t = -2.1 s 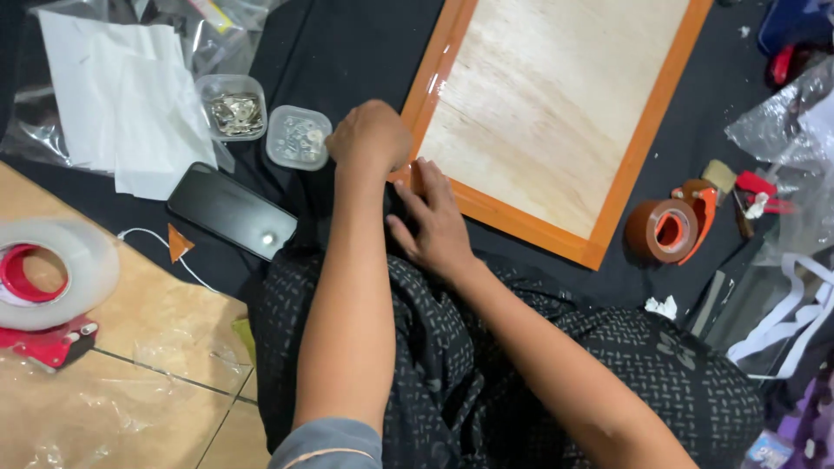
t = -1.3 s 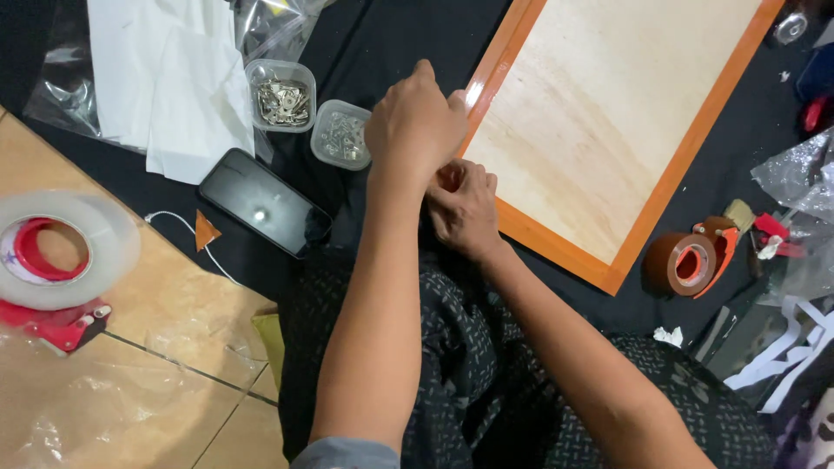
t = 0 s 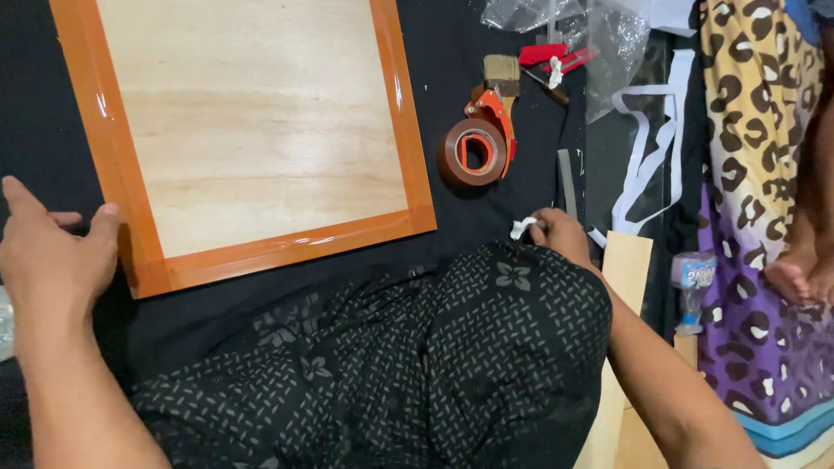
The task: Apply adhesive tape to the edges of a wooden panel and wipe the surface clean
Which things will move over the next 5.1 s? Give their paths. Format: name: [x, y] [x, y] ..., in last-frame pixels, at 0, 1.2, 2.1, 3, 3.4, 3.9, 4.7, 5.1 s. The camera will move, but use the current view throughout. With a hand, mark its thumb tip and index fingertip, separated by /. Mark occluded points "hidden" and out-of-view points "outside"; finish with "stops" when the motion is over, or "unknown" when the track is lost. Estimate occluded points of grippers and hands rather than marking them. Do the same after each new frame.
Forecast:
crumpled white tissue: [524, 228] [310, 237] [169, 248] [135, 277] hidden hidden hidden [206, 277]
left hand: [99, 215]/[1, 187] [115, 264]/[136, 258] [107, 284]/[118, 261] outside outside outside [132, 237]/[114, 215] [172, 241]/[126, 208]
right hand: [536, 229]/[535, 224] [316, 298]/[281, 260] [210, 330]/[141, 289] [139, 304]/[113, 302] [121, 295]/[89, 292] [127, 304]/[90, 302] [171, 333]/[140, 307] [200, 346]/[189, 294]

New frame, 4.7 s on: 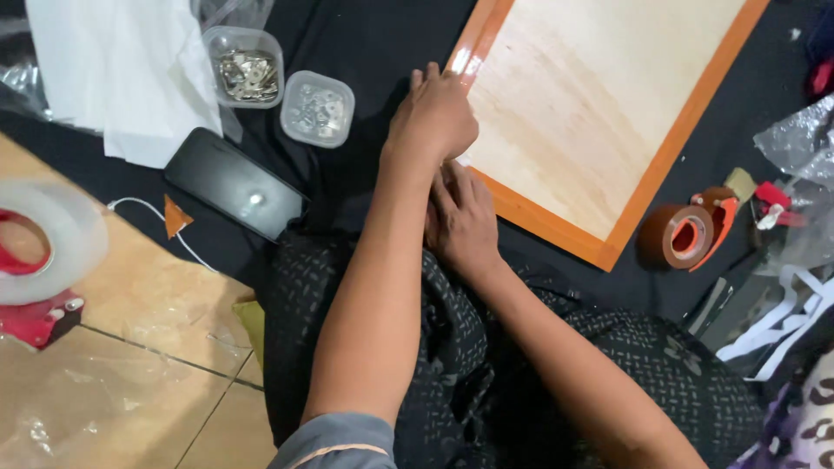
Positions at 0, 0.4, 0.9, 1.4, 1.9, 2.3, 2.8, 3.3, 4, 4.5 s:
crumpled white tissue: hidden [478, 182] [611, 265] [617, 262] [611, 268] [630, 276] [455, 150] [452, 156] [447, 147] [444, 170]
left hand: [462, 110]/[449, 80] [458, 131]/[441, 77] [467, 142]/[434, 82] [467, 149]/[432, 82] [467, 151]/[432, 82] [455, 125]/[441, 102] [454, 101]/[437, 107] [459, 84]/[442, 88] [451, 92]/[433, 94] [469, 109]/[442, 79]
right hand: [431, 204]/[438, 170] [440, 231]/[471, 187] [536, 277]/[589, 257] [539, 277]/[599, 256] [533, 268]/[596, 259] [551, 264]/[600, 261] [406, 229]/[436, 164] [426, 231]/[440, 172] [416, 211]/[424, 158] [426, 230]/[451, 170]

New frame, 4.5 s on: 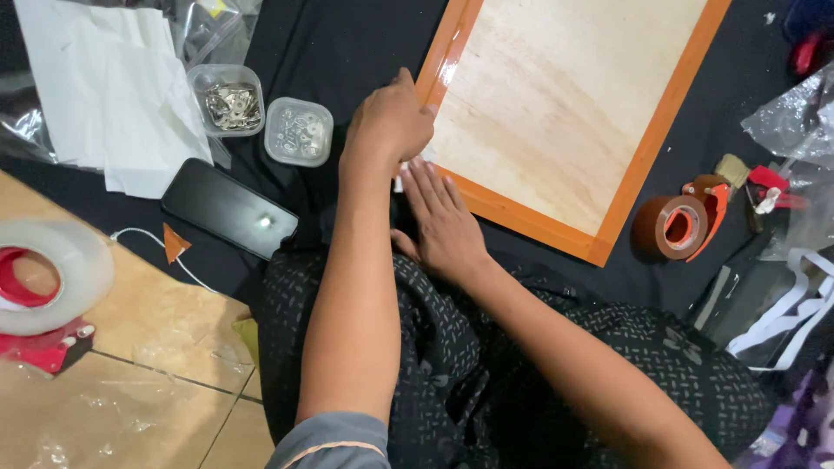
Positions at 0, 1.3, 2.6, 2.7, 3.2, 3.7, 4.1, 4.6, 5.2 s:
crumpled white tissue: [407, 169] [615, 252] [626, 236] [628, 236] [611, 235] [595, 244] [484, 213] [446, 189] [407, 194]
left hand: [422, 105]/[395, 77] [448, 157]/[409, 102] [449, 153]/[413, 99] [450, 152]/[414, 99] [450, 148]/[413, 96] [444, 122]/[407, 75] [443, 94]/[396, 78] [439, 68]/[409, 77] [434, 62]/[395, 62]
right hand: [396, 231]/[413, 168] [612, 275]/[608, 257] [609, 264]/[613, 256] [618, 263]/[617, 256] [579, 293]/[594, 248] [574, 271]/[587, 245] [453, 259]/[491, 207] [431, 248]/[448, 188] [408, 225]/[406, 167]

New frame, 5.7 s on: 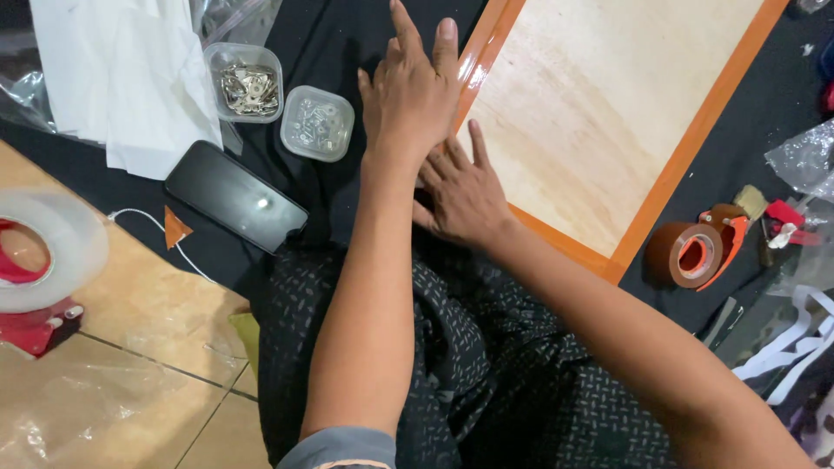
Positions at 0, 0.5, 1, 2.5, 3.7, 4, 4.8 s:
crumpled white tissue: [471, 210] [520, 219] [610, 246] [586, 252] [586, 265] [591, 270] [464, 218]
left hand: [448, 35]/[390, 7] [481, 102]/[433, 66] [468, 114]/[422, 75] [448, 65]/[436, 77] [460, 132]/[432, 86] [463, 129]/[436, 81] [478, 72]/[434, 60]
right hand: [405, 202]/[410, 144] [499, 270]/[524, 220] [558, 267]/[602, 251] [533, 271]/[580, 253] [562, 301]/[582, 266] [591, 282]/[595, 268] [475, 213]/[480, 207]

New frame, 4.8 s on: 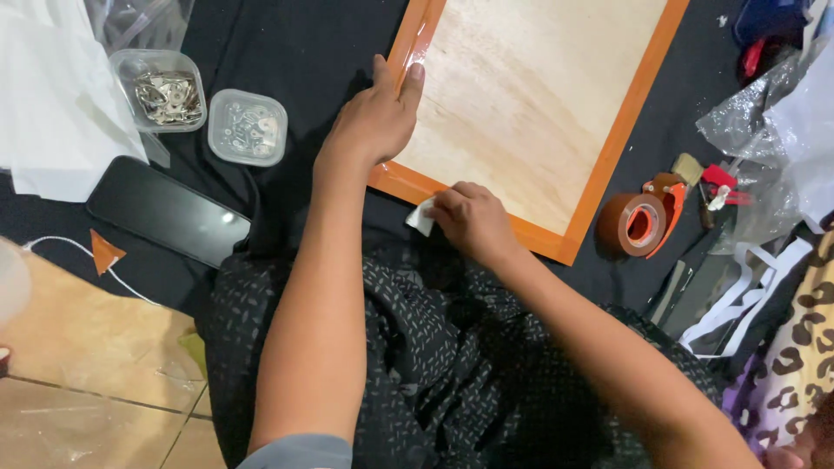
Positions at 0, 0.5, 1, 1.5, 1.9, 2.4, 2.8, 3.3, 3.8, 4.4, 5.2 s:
crumpled white tissue: [422, 216] [407, 210] [390, 204] [371, 197] [362, 185] [392, 126] [417, 178] [577, 212] [378, 172] outside outside
left hand: [413, 69]/[372, 60] [411, 68]/[369, 62] [406, 63]/[366, 53] outside outside outside [403, 41]/[369, 38] [395, 139]/[335, 40] [350, 125]/[298, 29] [377, 130]/[336, 61] [408, 126]/[338, 68]
right hand: [432, 210]/[437, 204] [366, 182]/[380, 183] [362, 181]/[364, 163] [374, 172]/[383, 164] [372, 186]/[367, 173] [345, 196]/[350, 141] [385, 237]/[409, 175] [528, 223]/[561, 206] [372, 235]/[375, 162] [347, 45]/outside outside

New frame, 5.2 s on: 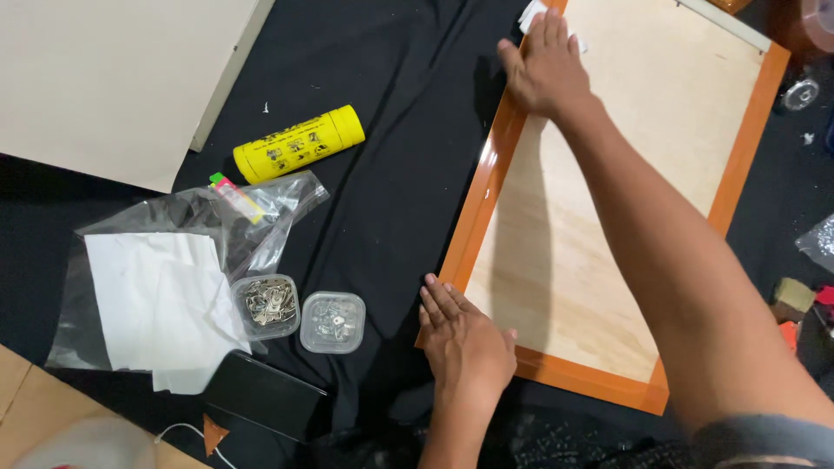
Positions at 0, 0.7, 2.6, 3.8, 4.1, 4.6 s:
crumpled white tissue: [540, 21] [558, 14] hidden [463, 324] [505, 254] [498, 244]
left hand: [509, 333]/[445, 290] [486, 314]/[430, 263] [494, 308]/[446, 286] [411, 336]/[385, 304] [412, 338]/[377, 301] [403, 357]/[368, 306]
right hand: [505, 47]/[538, 17] [531, 45]/[545, 27] unknown

